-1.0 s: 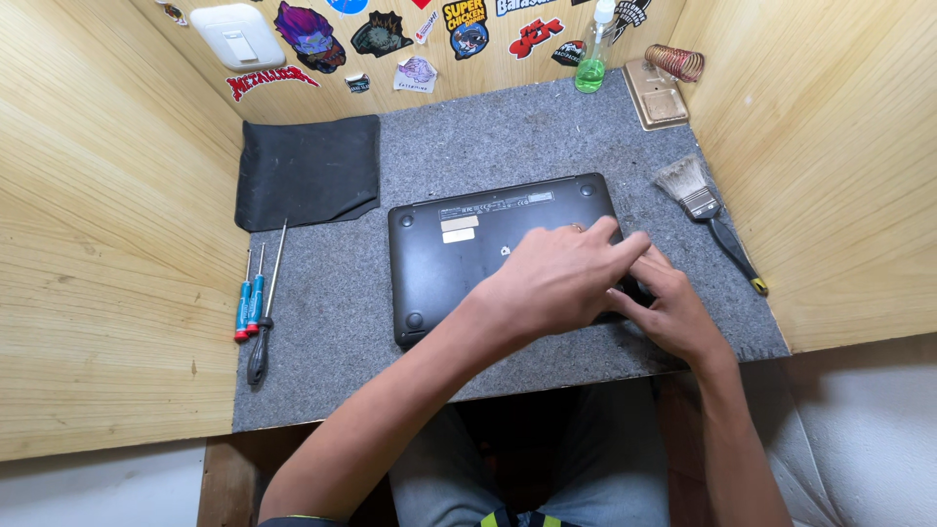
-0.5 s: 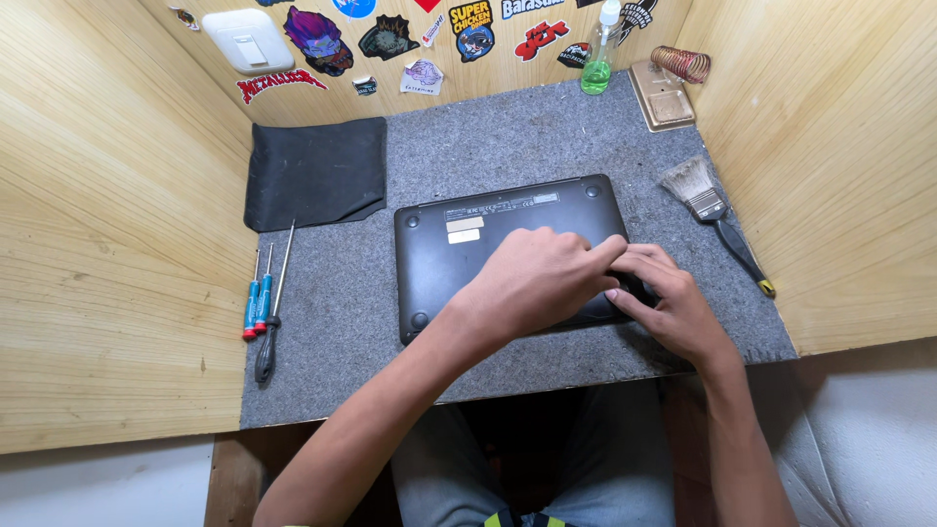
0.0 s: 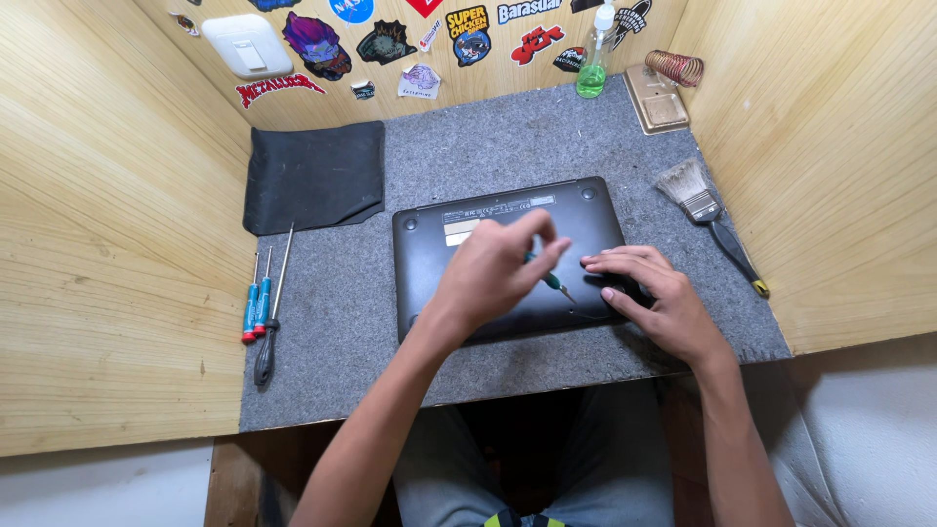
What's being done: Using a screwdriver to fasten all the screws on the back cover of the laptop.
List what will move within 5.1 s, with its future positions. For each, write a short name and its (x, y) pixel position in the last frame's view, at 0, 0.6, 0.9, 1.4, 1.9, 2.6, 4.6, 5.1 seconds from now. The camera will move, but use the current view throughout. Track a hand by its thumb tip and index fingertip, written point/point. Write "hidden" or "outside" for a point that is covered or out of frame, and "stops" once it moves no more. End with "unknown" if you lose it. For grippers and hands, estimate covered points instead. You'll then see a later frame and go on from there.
small teal screwdriver with red cap: (548, 277) (482, 299) (484, 300) (482, 296) (484, 289) (476, 279) (595, 286) hidden
left hand: (560, 255)/(546, 257) (458, 278)/(466, 294) (460, 280)/(468, 296) (455, 281)/(465, 294) (460, 297)/(464, 308) (461, 285)/(463, 288) (590, 293)/(595, 289) (619, 292)/(623, 290)
right hand: (601, 298)/(589, 278) (550, 312)/(551, 284) (545, 313)/(545, 296) (540, 311)/(544, 301) (516, 295)/(523, 291) (582, 275)/(578, 269) outside (646, 330)/(646, 302)

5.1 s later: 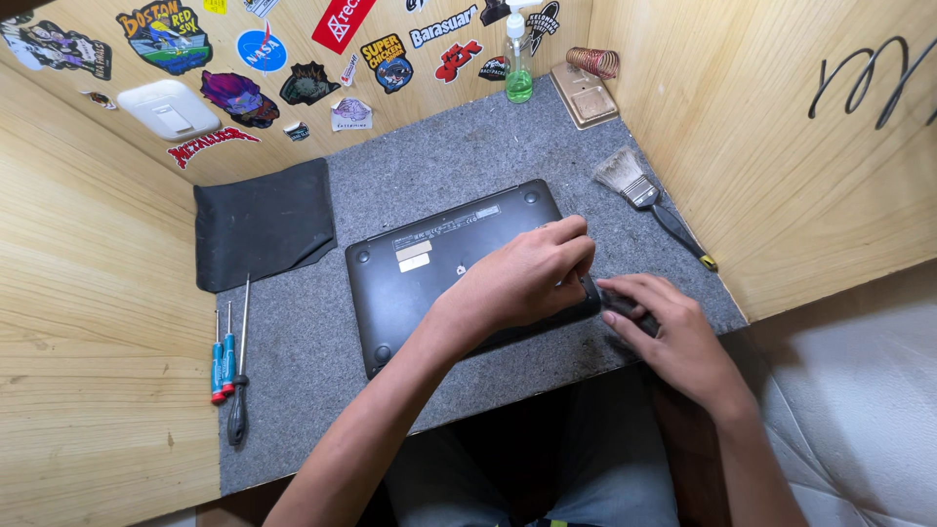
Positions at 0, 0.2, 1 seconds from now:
right hand: (607, 320)/(603, 293) (602, 320)/(599, 294) (647, 352)/(638, 333)

